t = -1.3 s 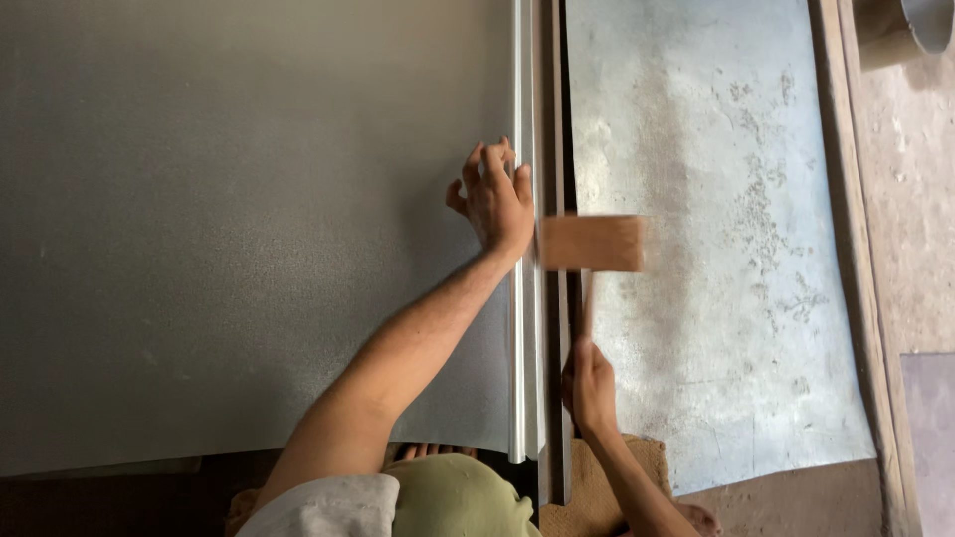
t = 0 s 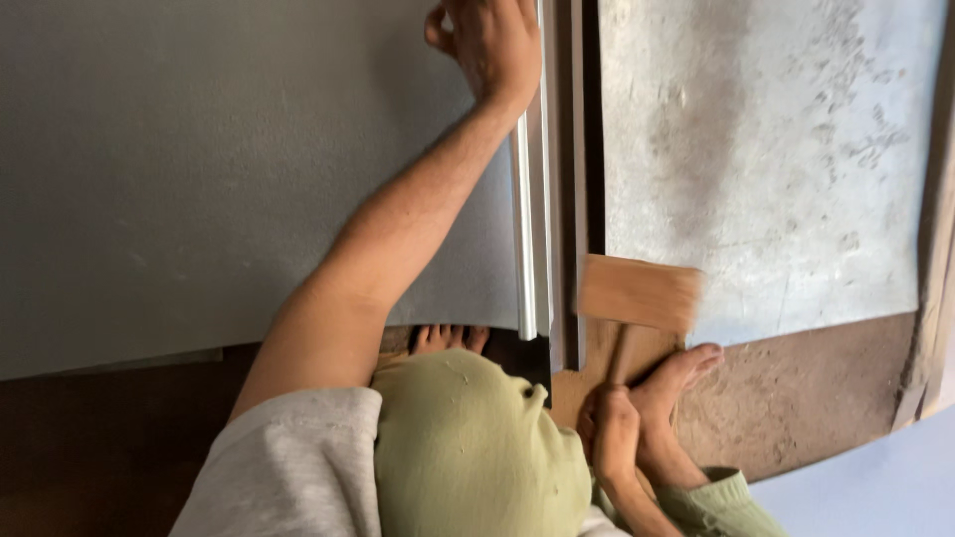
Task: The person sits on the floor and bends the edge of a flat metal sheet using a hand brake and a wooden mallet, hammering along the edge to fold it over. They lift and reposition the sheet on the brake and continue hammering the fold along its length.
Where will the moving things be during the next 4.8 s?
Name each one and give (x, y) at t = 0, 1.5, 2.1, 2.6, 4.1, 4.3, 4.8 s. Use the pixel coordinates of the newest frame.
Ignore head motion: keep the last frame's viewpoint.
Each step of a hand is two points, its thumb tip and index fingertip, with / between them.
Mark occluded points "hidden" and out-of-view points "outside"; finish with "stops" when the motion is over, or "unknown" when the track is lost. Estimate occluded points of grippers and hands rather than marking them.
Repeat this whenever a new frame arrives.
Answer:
wooden mallet: (636, 306) outside (730, 166) (729, 329) (664, 22) (664, 22) hidden
grey metal sheet with folded edge: hidden (186, 97) (200, 99) (226, 116) (167, 3) outside hidden
right hand: (614, 383)/(596, 405) (712, 25)/(660, 88) (641, 258)/(617, 288) (631, 370)/(612, 386) (521, 286)/(559, 234) (581, 358)/(621, 250) outside

